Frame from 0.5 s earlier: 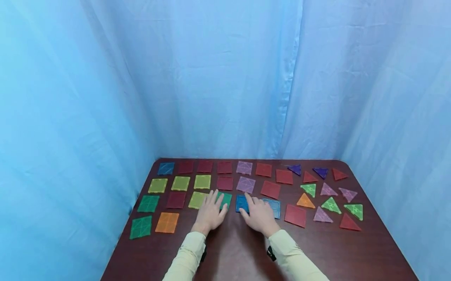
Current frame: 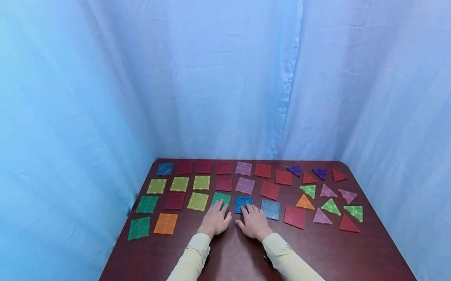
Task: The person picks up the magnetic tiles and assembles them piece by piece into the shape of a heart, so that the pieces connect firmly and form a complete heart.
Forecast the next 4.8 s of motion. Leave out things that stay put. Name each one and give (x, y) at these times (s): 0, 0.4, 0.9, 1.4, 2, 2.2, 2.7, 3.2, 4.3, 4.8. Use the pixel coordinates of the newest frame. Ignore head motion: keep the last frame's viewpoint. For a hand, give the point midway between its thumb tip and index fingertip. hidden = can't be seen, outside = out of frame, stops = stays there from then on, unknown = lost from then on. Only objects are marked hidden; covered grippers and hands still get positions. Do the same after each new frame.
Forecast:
left hand: (232, 208) (236, 209) (237, 212) (237, 211) (232, 192) (234, 192) (237, 194) (236, 198) (229, 200) (212, 185)
right hand: (243, 212) (239, 216) (241, 216) (240, 211) (247, 190) (245, 189) (242, 192) (242, 196) (240, 201) (240, 202)

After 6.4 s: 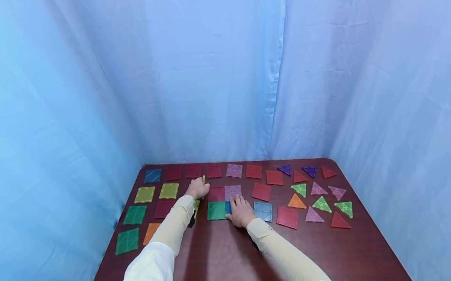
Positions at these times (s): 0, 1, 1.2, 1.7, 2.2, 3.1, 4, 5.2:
red square tile: (261, 192) (261, 192) (261, 192) (261, 192) (260, 191) (250, 185) (244, 186) (243, 186)
yellow square tile: (195, 208) (195, 208) (195, 208) (195, 208) (195, 208) (195, 208) (195, 208) (188, 196)
left hand: (210, 183) (212, 186) (212, 186) (212, 185) (211, 185) (210, 182) (194, 198) (195, 198)
right hand: (232, 205) (232, 206) (234, 203) (259, 189) (258, 193) (250, 183) (244, 183) (246, 183)

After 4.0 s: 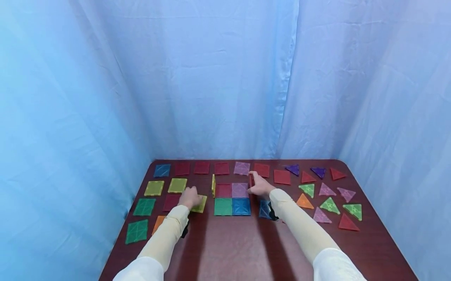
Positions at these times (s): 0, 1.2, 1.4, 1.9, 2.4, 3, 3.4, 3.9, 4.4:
yellow square tile: (198, 204) (196, 191) (194, 178) (219, 155) (229, 169) (225, 177) stops
left hand: (202, 193) (203, 194) (199, 179) (224, 155) (233, 169) (231, 174) (223, 173) (218, 178) (218, 179)
right hand: (252, 181) (253, 180) (253, 181) (252, 182) (252, 182) (252, 182) (251, 184) (260, 187) (268, 210)

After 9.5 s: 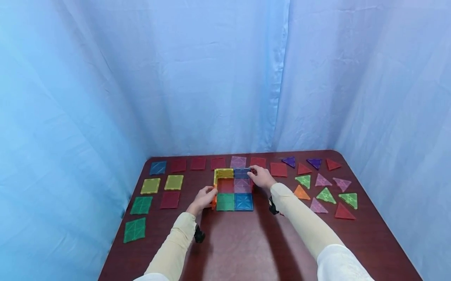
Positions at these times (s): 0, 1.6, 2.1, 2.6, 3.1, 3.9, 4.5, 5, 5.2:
red square tile: hidden (291, 212) (287, 208) (263, 193) (254, 196) stops
right hand: (252, 170) (287, 211) (278, 203) (260, 190) (256, 191) (257, 180) stops

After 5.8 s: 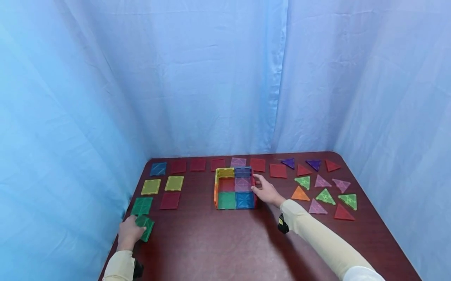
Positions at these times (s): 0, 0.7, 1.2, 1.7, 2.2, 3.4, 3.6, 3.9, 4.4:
green square tile: (143, 228) (226, 192) (231, 206) (226, 206) stops
dark red square tile: (170, 200) (170, 200) (170, 200) (170, 200) (170, 200) (172, 198) (174, 200) (177, 205) (185, 184)
left hand: (147, 221) (229, 190) (234, 203) (230, 204) (230, 201) (177, 197) (177, 197) (180, 199) (191, 182)

